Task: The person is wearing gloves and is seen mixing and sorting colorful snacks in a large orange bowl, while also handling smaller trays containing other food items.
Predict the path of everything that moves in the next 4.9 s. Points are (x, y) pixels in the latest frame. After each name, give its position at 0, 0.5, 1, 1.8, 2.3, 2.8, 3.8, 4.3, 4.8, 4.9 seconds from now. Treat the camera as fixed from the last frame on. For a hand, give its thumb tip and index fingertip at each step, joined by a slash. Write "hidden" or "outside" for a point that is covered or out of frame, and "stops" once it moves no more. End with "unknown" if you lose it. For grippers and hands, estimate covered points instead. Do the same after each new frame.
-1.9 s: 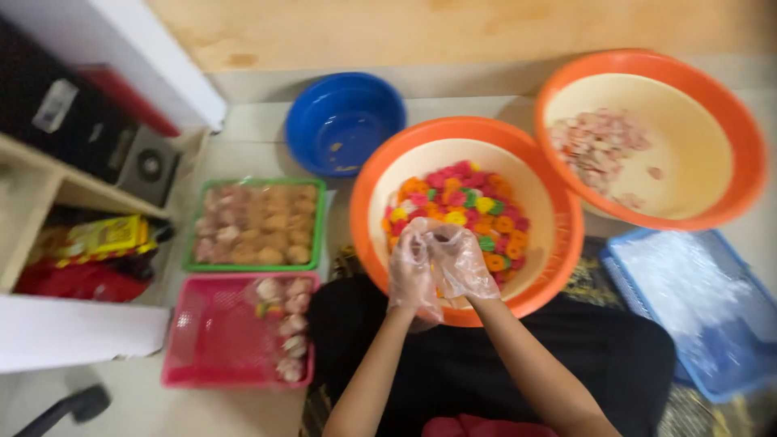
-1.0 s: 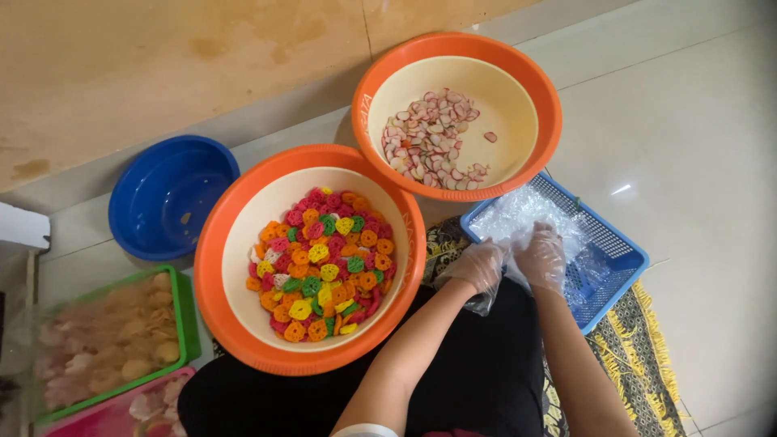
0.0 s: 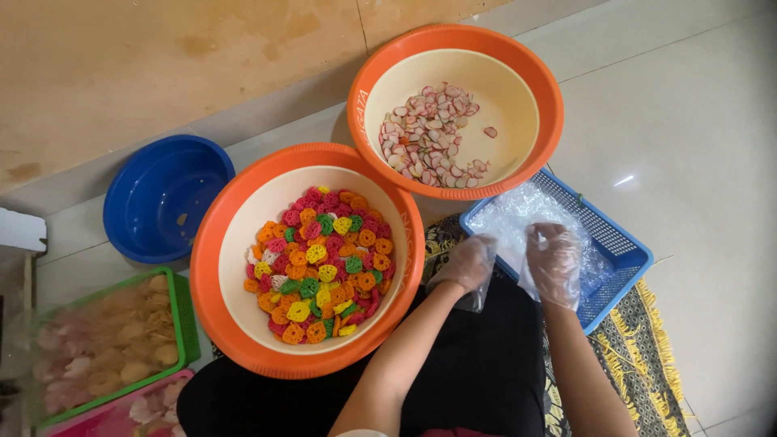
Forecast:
small clear plastic bag: (524, 252) (424, 229) (271, 289) (254, 320) (284, 287) (300, 306) (289, 310) (285, 315) (290, 313) (292, 312)
left hand: (501, 252)/(492, 232) (406, 252)/(372, 224) (300, 300)/(298, 303) (262, 314)/(272, 322) (317, 295)/(321, 293) (246, 313)/(263, 294) (243, 326)/(267, 299) (248, 303)/(273, 284) (269, 302)/(283, 280) (276, 301)/(295, 280)
right hand: (530, 227)/(526, 230) (435, 235)/(436, 230) (318, 300)/(316, 296) (301, 365)/(281, 355) (283, 353)/(285, 338) (315, 327)/(329, 309) (325, 333)/(325, 338) (329, 317)/(312, 316) (291, 370)/(278, 329) (290, 369)/(282, 318)

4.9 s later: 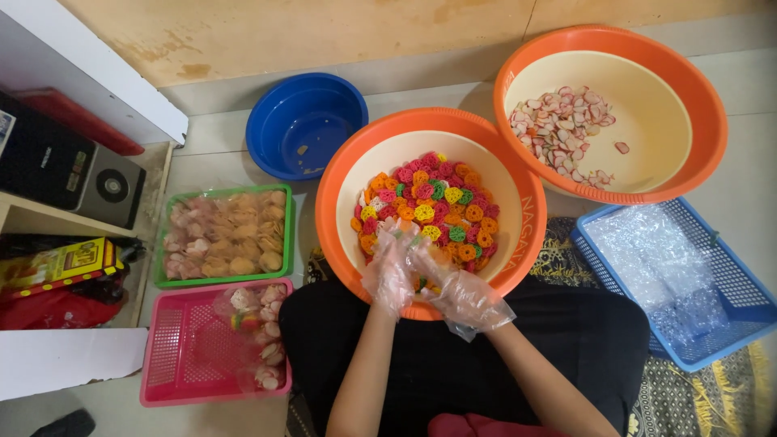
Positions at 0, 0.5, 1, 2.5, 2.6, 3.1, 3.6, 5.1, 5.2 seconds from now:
small clear plastic bag: (412, 251) (407, 253) (407, 255) (393, 253) (395, 255) (396, 258) (399, 254) (384, 252) (385, 251)
pink and green flower crackers: hidden hidden hidden (448, 237) (452, 244) (427, 267) (399, 255) (375, 254) (376, 253)
left hand: (394, 239)/(414, 226) (374, 233)/(404, 221) (374, 242)/(395, 224) (355, 239)/(372, 232) (354, 240)/(373, 233) (351, 239)/(372, 234) (353, 241)/(369, 239) (358, 250)/(373, 233) (359, 247)/(377, 233)
right hand: (408, 298)/(408, 252) (427, 302)/(418, 270) (443, 304)/(432, 288) (449, 229)/(449, 232) (454, 232)/(454, 233) (425, 259)/(422, 270) (432, 257)/(423, 246) (405, 257)/(408, 253) (402, 259)/(407, 255)

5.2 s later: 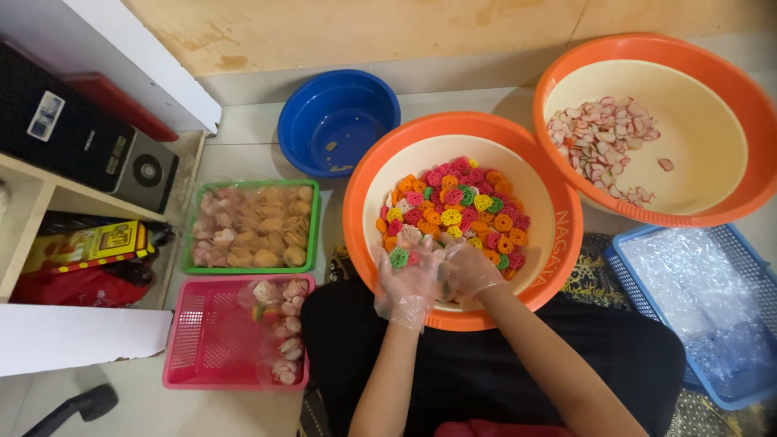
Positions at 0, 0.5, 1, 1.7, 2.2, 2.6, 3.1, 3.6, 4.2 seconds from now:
small clear plastic bag: (413, 256) (413, 259) (414, 257) (420, 262) (425, 265) (429, 264) stops
yellow and green flower crackers: hidden hidden hidden (491, 270) (455, 277) (452, 266) (440, 265) (430, 259) (430, 263)
right hand: (431, 265)/(435, 262) (440, 273)/(445, 278) (439, 273)/(455, 284) (488, 273)/(491, 273) (462, 282)/(461, 284) (450, 278)/(451, 278) (450, 271)/(450, 267) (434, 269)/(435, 263) (451, 258)/(451, 252)

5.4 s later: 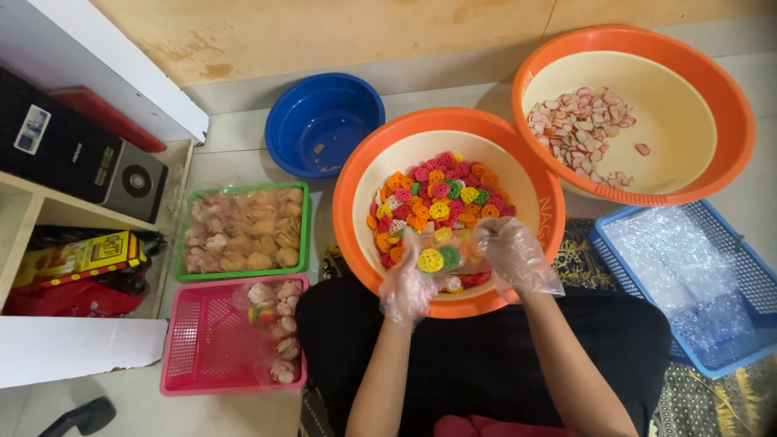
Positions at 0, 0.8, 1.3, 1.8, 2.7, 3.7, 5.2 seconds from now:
small clear plastic bag: (447, 256) (445, 264) (441, 262) (420, 247) (426, 250) stops
yellow and green flower crackers: (438, 260) (441, 268) (439, 266) (412, 252) (418, 256) (422, 257) (425, 255)
orange flower cracker: hidden hidden hidden hidden hidden (459, 250) (427, 253)
left hand: (415, 230)/(431, 232) (416, 237)/(434, 232) (418, 237)/(432, 239) (391, 232)/(410, 233) (392, 237)/(410, 232) (401, 238)/(410, 238) (409, 232)/(435, 240)
right hand: (477, 239)/(474, 231) (452, 254)/(461, 208) (474, 262)/(470, 233) (470, 241)/(464, 241) (469, 230)/(461, 250) (462, 242)/(462, 232) (442, 240)/(427, 237)

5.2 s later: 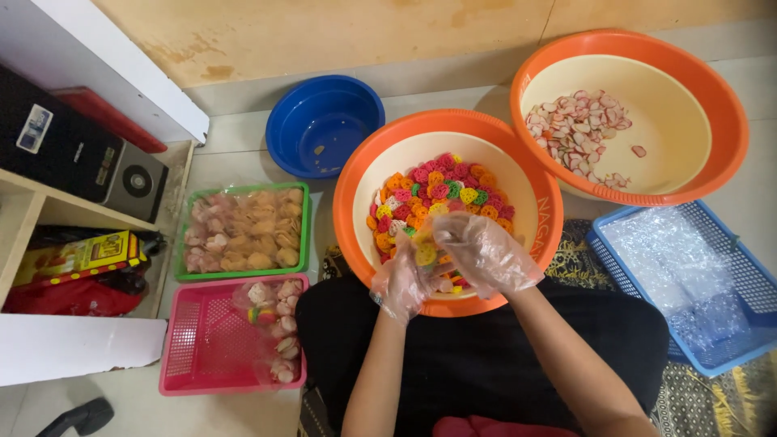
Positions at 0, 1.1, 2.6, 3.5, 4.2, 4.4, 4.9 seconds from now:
yellow and green flower crackers: (425, 254) (421, 248) (421, 246) (410, 245) (413, 247) stops
orange flower cracker: (426, 251) (414, 263) (417, 262) (413, 260) (416, 260) stops
handful of mixed-color flower crackers: hidden hidden hidden hidden (457, 264) (473, 248) (479, 237)
left hand: (409, 231)/(434, 239) (397, 232)/(419, 237) (405, 231)/(419, 235) (387, 234)/(412, 232) (391, 236)/(410, 233) (392, 233)/(409, 230) (396, 237)/(409, 237)
right hand: (441, 238)/(427, 235) (448, 271)/(442, 266) (464, 288)/(468, 285) (449, 284)/(454, 282) (448, 252)/(451, 265) (475, 236)/(472, 247) (489, 230)/(490, 233)

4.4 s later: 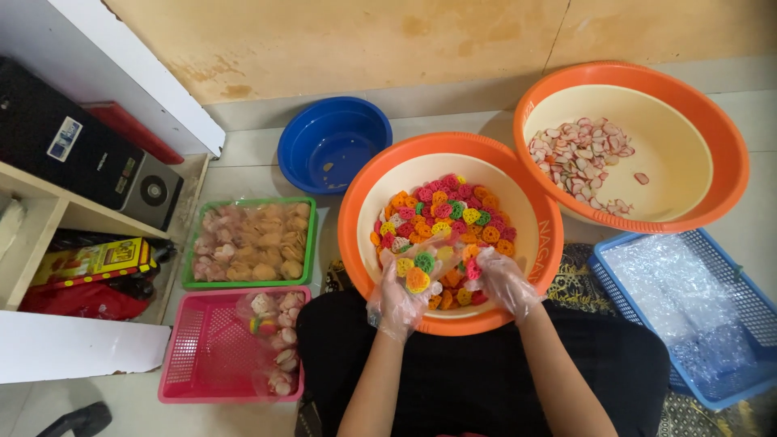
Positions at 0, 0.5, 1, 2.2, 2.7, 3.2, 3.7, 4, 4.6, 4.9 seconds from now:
handful of mixed-color flower crackers: (474, 268) (480, 258) (492, 242) (456, 250) (438, 258) (406, 268) (405, 269) (412, 268) (421, 265) (420, 272)
left hand: (393, 250)/(410, 248) (398, 254)/(410, 255) (402, 251)/(415, 250) (399, 251)/(413, 254) (399, 255)/(412, 258) (371, 246)/(408, 250) (378, 248)/(405, 247) (373, 254)/(401, 252) (406, 241)/(422, 253) (415, 262)/(418, 261)
right hand: (476, 257)/(472, 267) (489, 251)/(490, 254) (497, 234)/(495, 234) (453, 248)/(457, 245) (450, 254)/(449, 254) (441, 260)/(447, 253) (422, 268)/(430, 246) (429, 263)/(429, 254) (446, 244)/(438, 242) (437, 242)/(430, 240)

